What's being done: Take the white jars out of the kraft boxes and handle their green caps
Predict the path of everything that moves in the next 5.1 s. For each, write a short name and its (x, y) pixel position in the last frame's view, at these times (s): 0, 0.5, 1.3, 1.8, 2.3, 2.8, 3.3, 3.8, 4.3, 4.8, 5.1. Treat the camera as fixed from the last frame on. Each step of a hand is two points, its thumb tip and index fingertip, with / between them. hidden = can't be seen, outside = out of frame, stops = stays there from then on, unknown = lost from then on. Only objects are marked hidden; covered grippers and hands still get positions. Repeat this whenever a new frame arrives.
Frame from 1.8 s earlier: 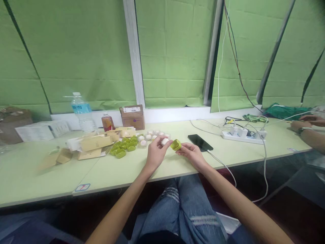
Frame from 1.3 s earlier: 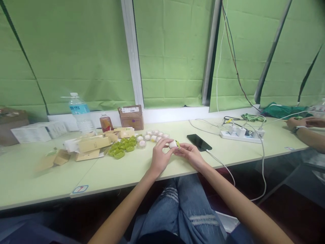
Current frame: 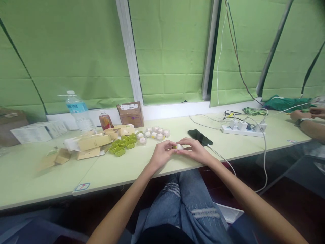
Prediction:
white round jar insert: (179, 146) (180, 144) (179, 144) (176, 143) (175, 140) (178, 142) (189, 130) (183, 136) (178, 145) (174, 148) (172, 146)
green cap: (175, 146) hidden hidden hidden (179, 139) (186, 136) (192, 132) (188, 136) (183, 144) (178, 147) (177, 146)
clear jar with yellow label: hidden hidden hidden hidden hidden hidden hidden (161, 146) (169, 151) (170, 150) (171, 148)
left hand: (179, 150)/(177, 147) (176, 147)/(180, 145) (176, 146)/(179, 142) (179, 146)/(175, 139) (174, 141)/(175, 135) (178, 146)/(179, 138) (186, 154)/(175, 166) (169, 149)/(157, 139) (177, 158)/(174, 141) (177, 156)/(173, 147) (178, 156)/(174, 144)
right hand: (177, 153)/(174, 146) (176, 147)/(176, 144) (179, 146)/(178, 149) (178, 145)/(171, 138) (179, 144)/(176, 134) (179, 147)/(176, 135) (188, 135)/(187, 128) (184, 141)/(184, 132) (179, 150)/(178, 143) (176, 154)/(178, 144) (173, 151)/(176, 146)

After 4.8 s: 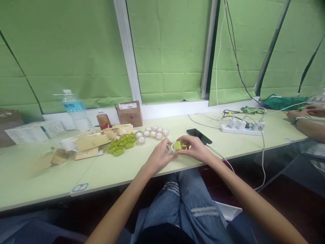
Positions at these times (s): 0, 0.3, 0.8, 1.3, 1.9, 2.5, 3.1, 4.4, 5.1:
left hand: (176, 155)/(172, 147) (177, 155)/(173, 144) (181, 155)/(174, 145) (180, 156)/(174, 146) (182, 159)/(174, 147) (182, 156)/(177, 146) (181, 157)/(175, 149) (181, 156)/(172, 149) (179, 154)/(172, 145)
right hand: (175, 153)/(177, 143) (172, 150)/(175, 146) (172, 153)/(174, 144) (177, 147)/(178, 149) (178, 146)/(180, 149) (179, 142)/(181, 146) (182, 139)/(184, 143) (178, 141)/(182, 146) (176, 143)/(181, 147)

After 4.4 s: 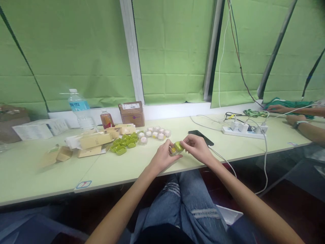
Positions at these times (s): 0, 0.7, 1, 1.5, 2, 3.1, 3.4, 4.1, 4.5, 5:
clear jar with yellow label: (174, 150) (172, 148) (173, 148) (179, 149) (180, 150) (180, 147) hidden hidden hidden hidden
small kraft box: hidden hidden hidden (94, 140) (99, 137) (164, 144) (178, 135) (197, 147) (192, 142) (194, 142)
left hand: (182, 156)/(174, 150) (181, 154)/(174, 146) (181, 154)/(174, 147) (179, 157)/(174, 148) (98, 138)/(95, 130) (163, 137)/(163, 135) (188, 140)/(172, 127) (188, 153)/(203, 137) (180, 151)/(192, 135) (186, 154)/(198, 135)
right hand: (180, 142)/(184, 147) (178, 144)/(183, 148) (178, 144)/(183, 147) (183, 141)/(185, 145) (182, 144)/(183, 147) (184, 135)/(183, 135) (184, 148)/(182, 132) (203, 145)/(197, 137) (202, 176)/(194, 131) (198, 146)/(192, 129)

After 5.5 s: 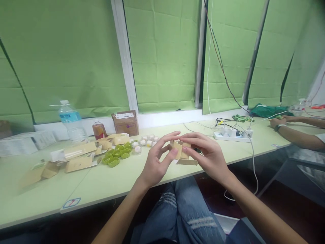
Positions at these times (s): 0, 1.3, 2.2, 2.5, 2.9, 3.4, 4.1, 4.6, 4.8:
green cap: hidden hidden hidden hidden hidden hidden (176, 151) (156, 142) (158, 143)
clear jar with yellow label: hidden hidden hidden hidden hidden hidden (175, 155) (150, 147) (153, 147)
small kraft box: (183, 152) (176, 146) (172, 145) (171, 146) (170, 143) (163, 153) (164, 163) (160, 162) (160, 161)
left hand: (174, 149)/(181, 139) (179, 161)/(181, 138) (177, 157)/(181, 138) (178, 158)/(182, 139) (178, 156)/(180, 143) (164, 173)/(156, 144) (165, 172)/(159, 161) (165, 172)/(157, 159) (165, 171)/(154, 161)
right hand: (183, 149)/(178, 142) (187, 159)/(183, 148) (187, 156)/(183, 147) (185, 159)/(181, 153) (184, 152)/(183, 136) (164, 164)/(167, 141) (175, 157)/(175, 145) (156, 146)/(153, 135) (156, 147)/(154, 137)

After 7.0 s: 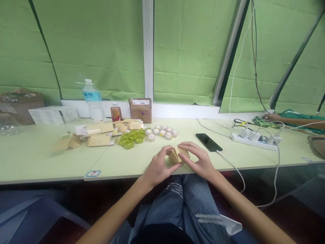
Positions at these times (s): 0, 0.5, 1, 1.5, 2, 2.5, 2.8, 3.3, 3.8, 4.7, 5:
small kraft box: (178, 155) (179, 155) (180, 157) (191, 144) (183, 125) (185, 123) stops
white jar in clear shell: (151, 138) (151, 138) (151, 138) (151, 138) (151, 138) (157, 135) (161, 135) (183, 136) stops
green cap: (129, 146) (129, 146) (129, 146) (129, 146) (129, 146) (129, 146) (129, 146) (141, 143) (153, 141) (188, 155) (189, 155)
left hand: (181, 165)/(174, 150) (181, 166)/(176, 150) (179, 162)/(177, 155) (176, 163)/(177, 152) (177, 163)/(179, 158) (159, 135)/(155, 133) (164, 139)/(162, 135) (132, 144)/(129, 143) (156, 143)/(151, 145) (185, 158)/(187, 160) (191, 164)/(189, 153)
right hand: (182, 156)/(177, 148) (182, 155)/(178, 149) (179, 160)/(174, 149) (189, 144)/(190, 138) (184, 130)/(190, 121) (183, 141)/(178, 140) (182, 146)/(177, 145) (174, 158)/(172, 161) (172, 156)/(169, 154) (189, 155)/(185, 160) (189, 158)/(187, 159)

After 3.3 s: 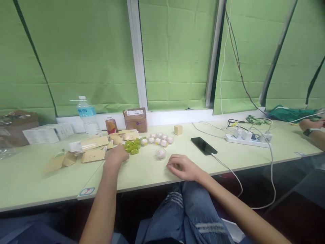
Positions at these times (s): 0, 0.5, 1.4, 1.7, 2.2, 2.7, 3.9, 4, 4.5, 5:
green cap: (135, 154) (147, 151) (181, 162) (182, 162) (179, 157) (173, 154) (172, 155) (172, 155) (177, 159) (178, 160)
left hand: (128, 156)/(124, 155) (151, 153)/(146, 155) (180, 165)/(182, 167) (186, 171)/(184, 160) (183, 163)/(183, 155) (177, 162)/(176, 152) (172, 165)/(172, 154) (172, 165)/(172, 154) (181, 169)/(178, 156) (182, 172)/(179, 157)
right hand: (168, 167)/(166, 170) (166, 165)/(163, 163) (184, 162)/(180, 167) (185, 164)/(182, 166) (187, 153)/(188, 150) (186, 158)/(181, 153) (188, 160)/(189, 166) (186, 160)/(188, 165) (178, 161)/(177, 165) (178, 164)/(179, 167)

